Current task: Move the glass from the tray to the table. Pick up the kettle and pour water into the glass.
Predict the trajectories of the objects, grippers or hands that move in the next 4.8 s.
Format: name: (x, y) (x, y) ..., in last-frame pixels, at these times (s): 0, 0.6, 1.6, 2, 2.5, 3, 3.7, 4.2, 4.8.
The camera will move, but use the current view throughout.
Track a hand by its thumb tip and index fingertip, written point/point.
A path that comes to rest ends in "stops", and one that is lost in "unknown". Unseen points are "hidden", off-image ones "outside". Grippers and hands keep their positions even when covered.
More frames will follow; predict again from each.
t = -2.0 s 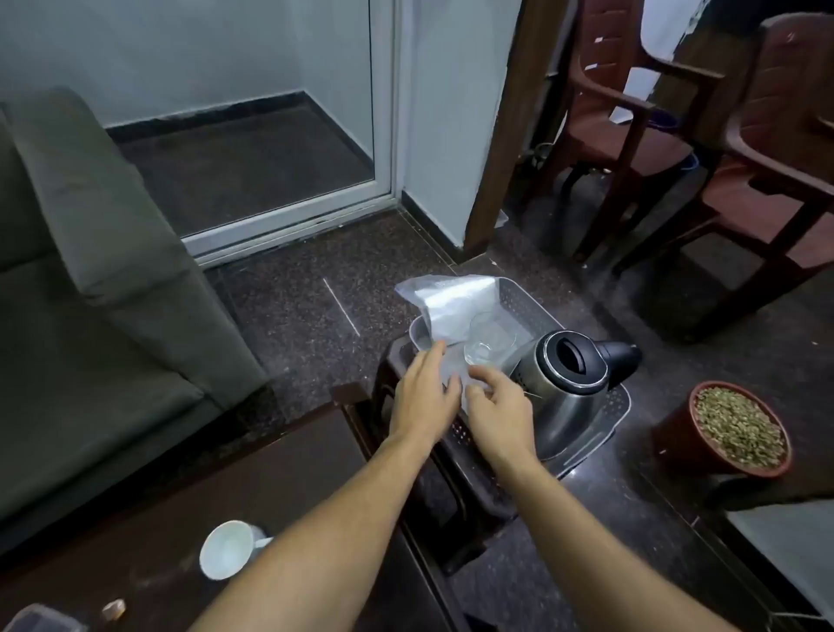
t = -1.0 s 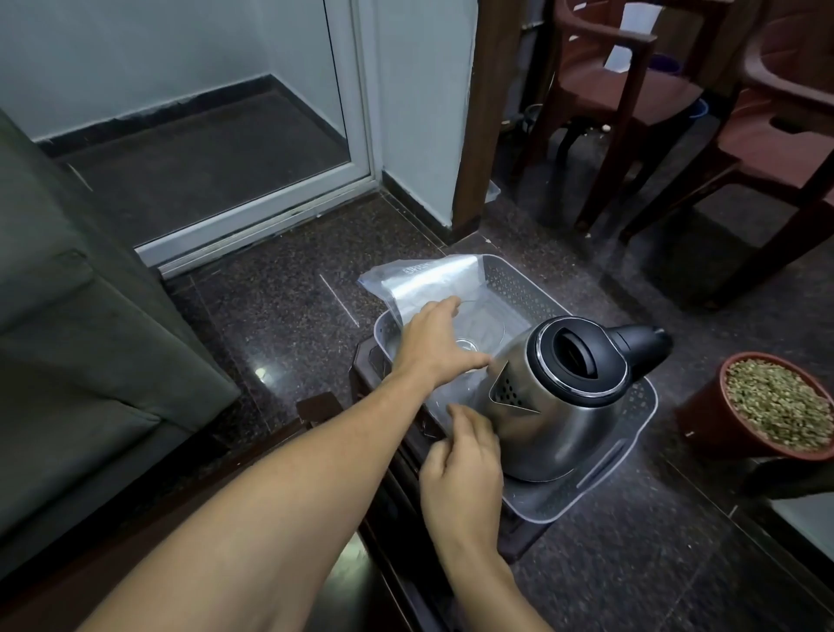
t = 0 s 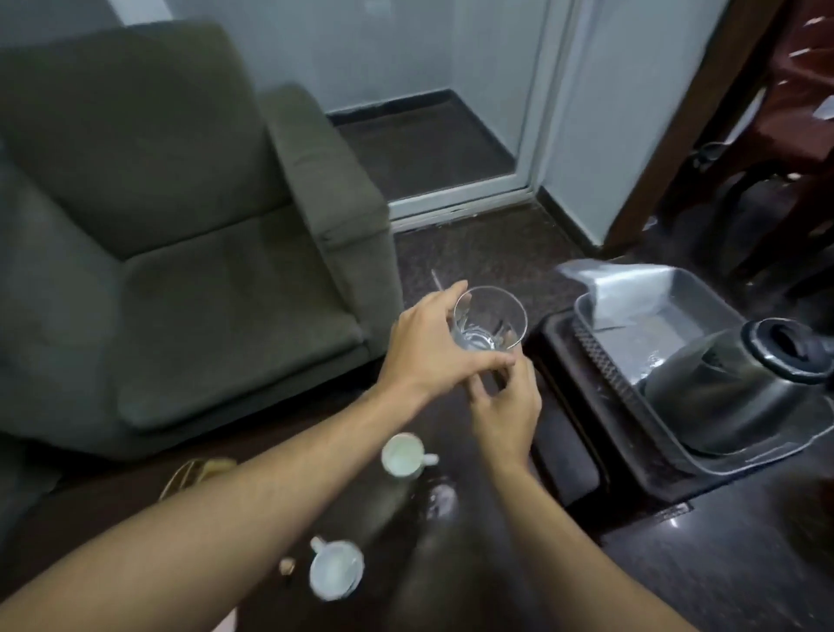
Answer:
clear drinking glass: (487, 324) (214, 552) (257, 610) (260, 574) (254, 572) stops
left hand: (522, 360)/(465, 275) (225, 607)/(172, 511) outside/(215, 589) (250, 625)/(214, 556) (244, 620)/(203, 553) outside (371, 560)/(377, 500) (806, 451)/(764, 411) (820, 428)/(778, 395)
right hand: (466, 373)/(494, 344) (219, 609)/(234, 544) outside/(279, 592) (264, 613)/(279, 568) (246, 620)/(261, 572) outside (412, 541)/(409, 508) outside/(824, 418) outside

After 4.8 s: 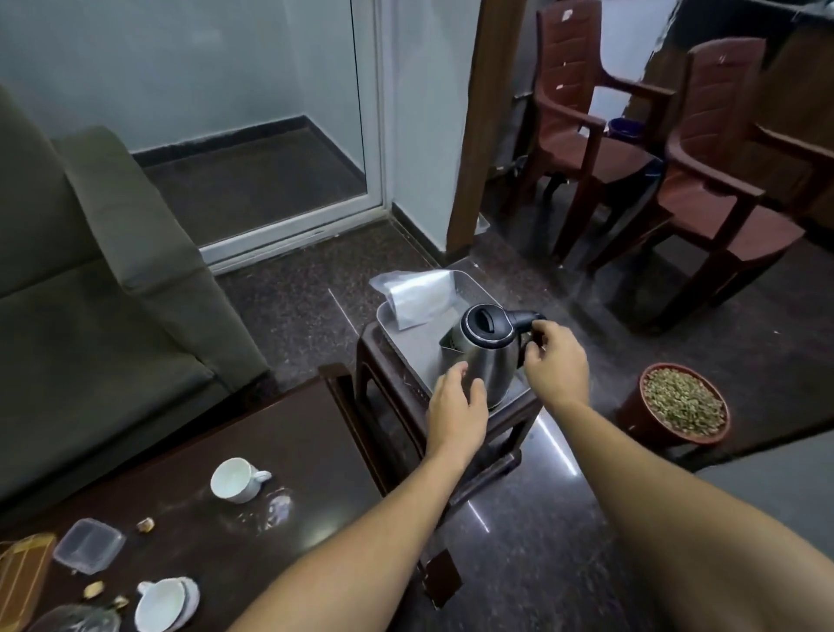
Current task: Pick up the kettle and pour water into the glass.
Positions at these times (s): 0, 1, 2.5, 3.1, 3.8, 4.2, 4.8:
steel kettle with black handle: (483, 349) (478, 350) (468, 341) (414, 333) (122, 496) outside outside
left hand: (477, 379)/(465, 360) (454, 357)/(439, 334) (434, 364)/(425, 337) (385, 365)/(355, 331) (35, 594)/outside outside outside
right hand: (536, 345)/(532, 328) (515, 345)/(533, 324) (485, 364)/(494, 374) (431, 357)/(446, 367) (94, 561)/(128, 553) outside outside

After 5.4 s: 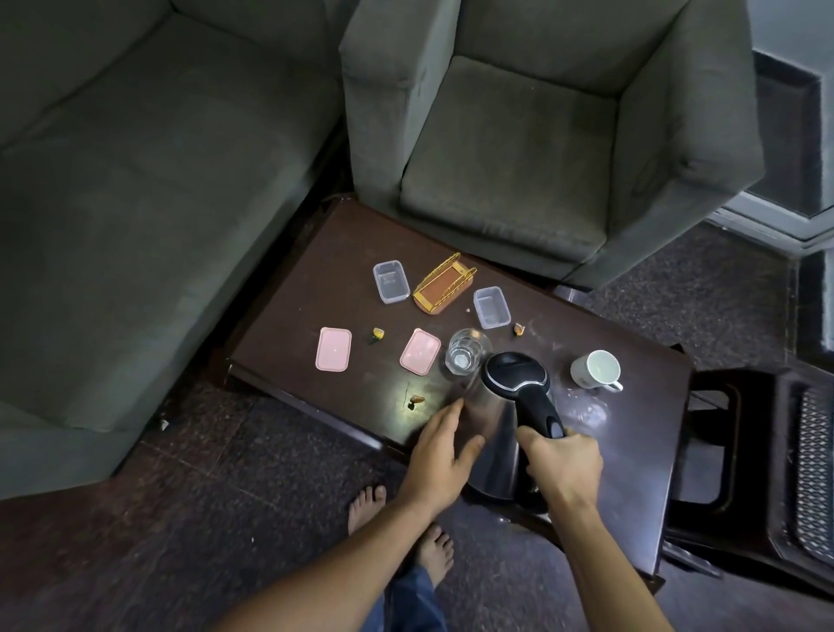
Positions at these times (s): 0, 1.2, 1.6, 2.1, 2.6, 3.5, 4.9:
right hand: (522, 432)/(527, 449) (514, 415)/(521, 429) (516, 411)/(524, 428) (516, 409)/(525, 427) (518, 409)/(527, 427) (522, 413)/(533, 431) (522, 416)/(533, 432)

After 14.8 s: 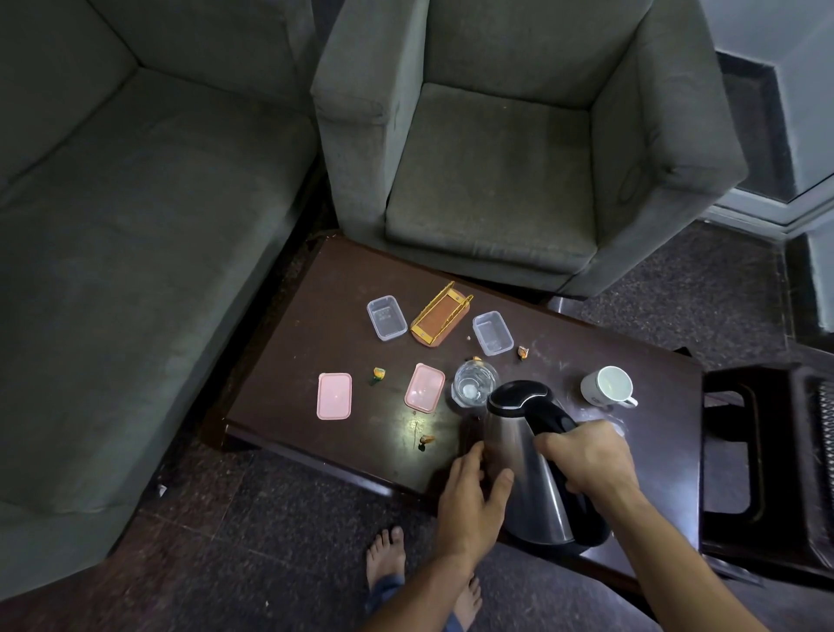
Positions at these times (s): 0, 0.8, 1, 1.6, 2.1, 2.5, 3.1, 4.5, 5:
steel kettle with black handle: (526, 459) (527, 460) (527, 460) (528, 461) (534, 456) (577, 475) outside outside outside
left hand: (506, 470)/(481, 437) (507, 470)/(481, 437) (507, 471)/(481, 438) (509, 473)/(484, 441) (517, 469)/(492, 433) (521, 435)/(526, 415) (765, 465)/(774, 460) outside outside
right hand: (543, 448)/(556, 465) (544, 448)/(556, 466) (546, 448)/(557, 467) (547, 449)/(558, 467) (562, 456)/(581, 476) (618, 520)/(645, 543) outside outside outside

